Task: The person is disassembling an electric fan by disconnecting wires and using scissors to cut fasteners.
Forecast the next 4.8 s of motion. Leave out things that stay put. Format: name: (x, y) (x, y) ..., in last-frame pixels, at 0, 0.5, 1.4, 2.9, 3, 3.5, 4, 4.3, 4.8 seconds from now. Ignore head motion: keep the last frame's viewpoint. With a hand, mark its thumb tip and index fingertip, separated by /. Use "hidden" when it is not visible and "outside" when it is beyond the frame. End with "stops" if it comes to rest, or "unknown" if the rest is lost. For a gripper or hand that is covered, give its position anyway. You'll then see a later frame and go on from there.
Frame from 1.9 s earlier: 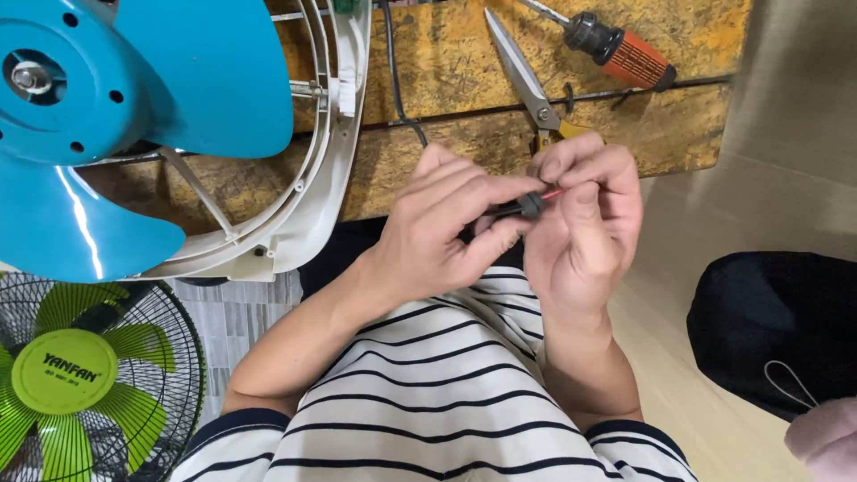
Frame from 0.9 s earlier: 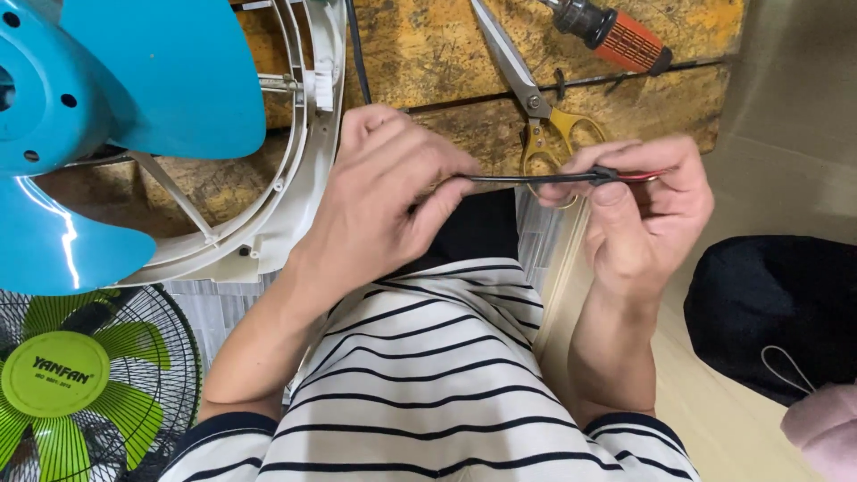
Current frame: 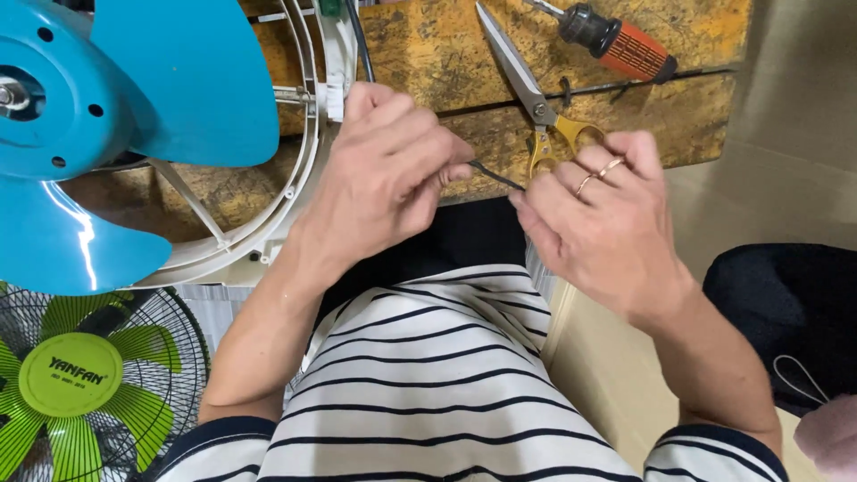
black power cord with red wire end: (493, 175) (494, 144) (546, 225) (522, 244) (515, 256) (503, 235) (478, 186) (484, 194) (446, 148)
left hand: (463, 151)/(464, 164) (427, 115)/(446, 116) (560, 231)/(553, 210) (544, 260)/(539, 239) (543, 297)/(530, 256) (493, 220)/(494, 245) (465, 170)/(490, 223) (491, 196)/(499, 221) (470, 197)/(475, 217)
right hand: (518, 183)/(543, 199) (562, 190)/(592, 213) (578, 247)/(596, 221) (550, 257)/(565, 266) (540, 278)/(564, 299) (530, 240)/(552, 287) (546, 234)/(513, 186) (560, 198)/(511, 205) (546, 157)/(524, 198)

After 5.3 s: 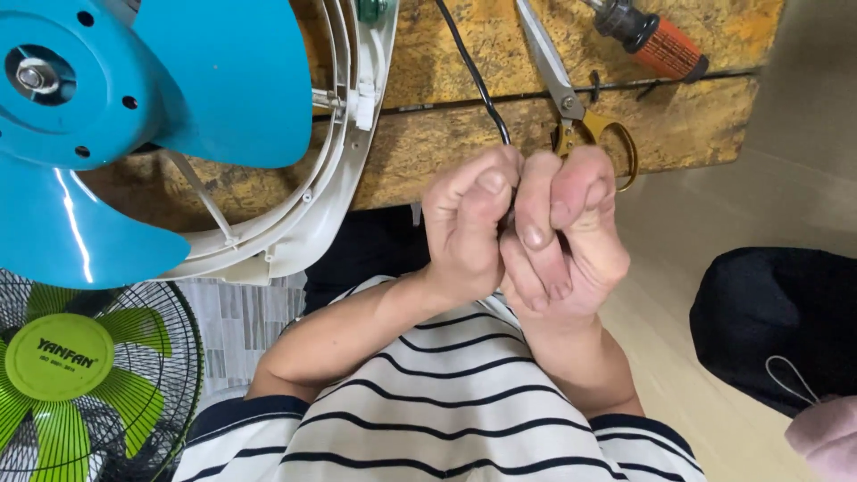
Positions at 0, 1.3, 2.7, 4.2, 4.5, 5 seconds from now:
black power cord with red wire end: (505, 138) (506, 181) (472, 164) (431, 173) (406, 159) (406, 189)
left hand: (486, 171)/(499, 220) (492, 204)/(502, 264) (521, 252)/(519, 235) (482, 265)/(474, 241) (495, 261)/(455, 206) (486, 301)/(483, 264)
right hand: (601, 179)/(569, 217) (526, 219)/(526, 206) (527, 209)/(532, 212) (478, 221)/(478, 223) (473, 222)/(486, 223) (468, 270)/(474, 263)

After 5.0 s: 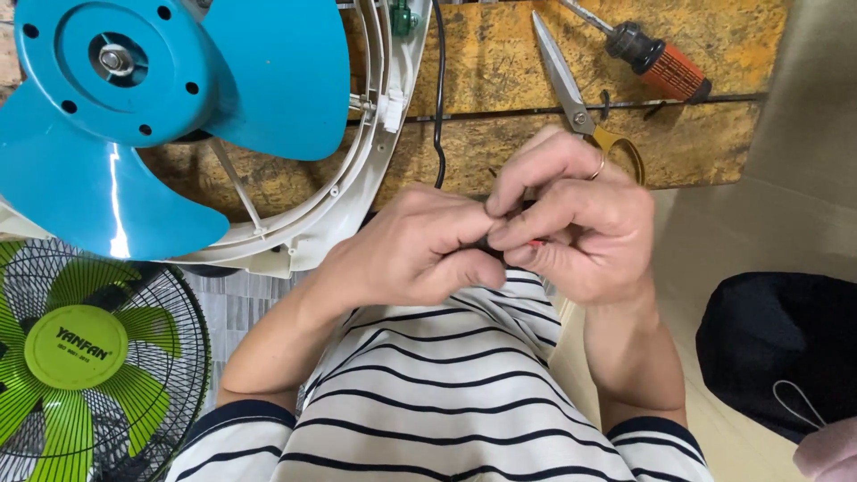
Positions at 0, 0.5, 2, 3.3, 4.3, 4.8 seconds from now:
black power cord with red wire end: (441, 174) (452, 174) (463, 176) (458, 174) (434, 161) (451, 174)
left hand: (509, 279)/(506, 249) (507, 283)/(492, 281) (507, 293)/(514, 259) (501, 284)/(490, 266) (515, 269)/(492, 248) (510, 265)/(503, 255)
right hand: (493, 251)/(498, 245) (532, 271)/(514, 283) (518, 234)/(499, 251) (487, 316)/(470, 313) (524, 240)/(512, 244) (533, 224)/(526, 227)

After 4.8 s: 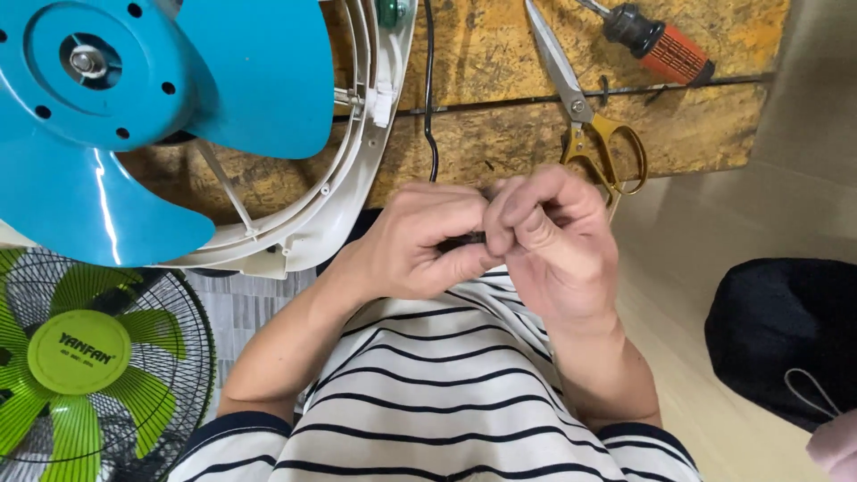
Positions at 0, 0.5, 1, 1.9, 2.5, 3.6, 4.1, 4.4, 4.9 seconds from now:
black power cord with red wire end: (434, 169) (458, 175) (445, 172) (428, 175) (442, 177) (464, 232) (488, 224) (483, 215) (502, 198)
left hand: (501, 260)/(495, 250) (501, 282)/(498, 266) (498, 266)/(486, 258) (506, 292)/(486, 277) (497, 283)/(517, 269) (482, 234)/(482, 225) (500, 248)/(503, 201) (506, 233)/(495, 202) (514, 210)/(507, 183)
right hand: (521, 217)/(514, 221) (533, 232)/(531, 245) (529, 222)/(514, 221) (534, 248)/(520, 280) (544, 250)/(532, 279) (620, 224)/(605, 227) (517, 233)/(530, 223) (504, 222)/(522, 206) (516, 197)/(526, 190)

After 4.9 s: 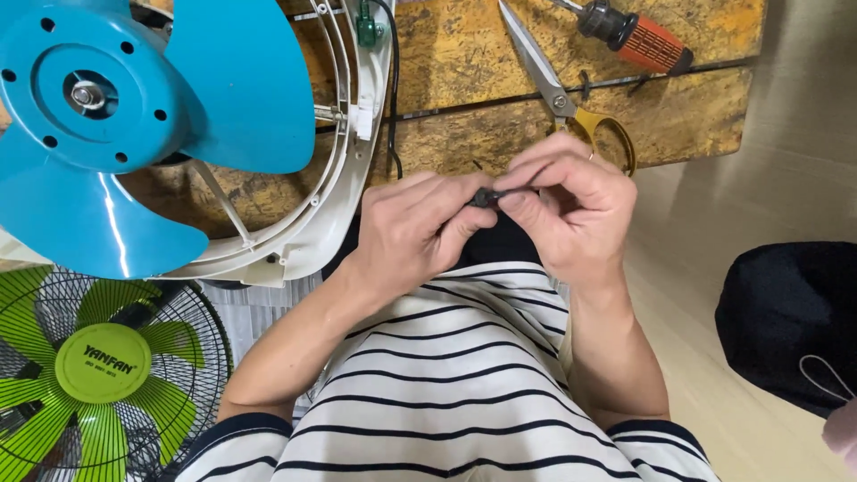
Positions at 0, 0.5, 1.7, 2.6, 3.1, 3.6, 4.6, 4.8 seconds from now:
black power cord with red wire end: (482, 198) (482, 174) (476, 144) (509, 216) (523, 209) (478, 208) (433, 159) (442, 168)
gold-handled scissors: (560, 102) (560, 102) (560, 102) (560, 102) (560, 102) (560, 102) (562, 194) (543, 233)
left hand: (494, 209)/(486, 183) (480, 178)/(485, 166) (467, 158)/(475, 137) (511, 266)/(514, 291) (521, 231)/(534, 244) (471, 187)/(474, 196) (474, 184)/(498, 193) (489, 213)/(502, 227)
right hand: (495, 196)/(506, 190) (496, 171)/(495, 163) (489, 159)/(502, 115) (542, 242)/(532, 241) (544, 195)/(539, 208) (525, 196)/(530, 201) (553, 251)/(566, 189) (492, 325)/(542, 205)

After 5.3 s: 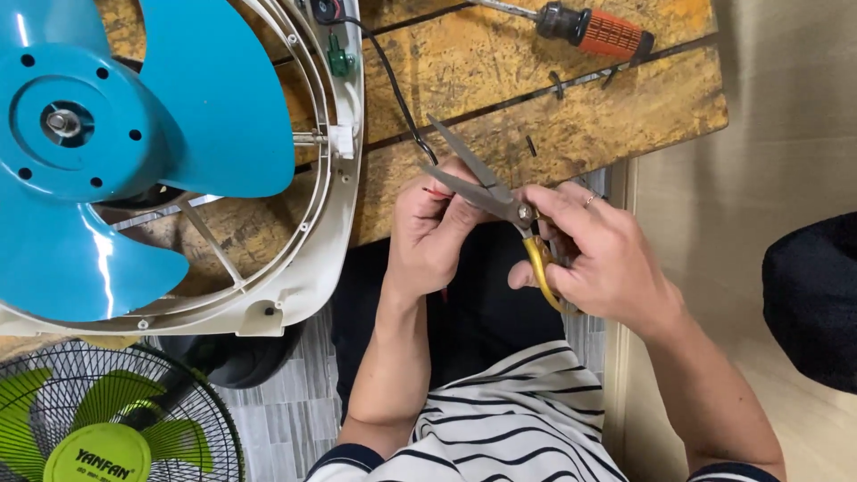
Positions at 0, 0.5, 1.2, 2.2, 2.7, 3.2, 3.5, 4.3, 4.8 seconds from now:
black power cord with red wire end: (430, 154) (436, 157) (437, 151) (441, 159) (443, 152) (452, 150) (455, 151) (465, 145) (441, 134)
gold-handled scissors: (524, 213) (521, 218) (527, 221) (527, 219) (474, 215) (470, 210) (470, 209) (520, 157) (592, 159)
left hand: (487, 192)/(493, 216) (487, 197)/(487, 227) (490, 211)/(479, 229) (502, 211)/(494, 228) (442, 173)/(442, 209) (436, 171)/(438, 202) (439, 171)/(436, 205) (439, 186)/(464, 210) (502, 156)/(508, 165)
right hand: (501, 284)/(518, 193) (498, 294)/(511, 194) (502, 287)/(524, 183) (507, 311)/(513, 188) (460, 269)/(481, 202) (455, 259)/(477, 203) (454, 257)/(479, 205) (517, 195)/(520, 176) (578, 220)/(584, 151)

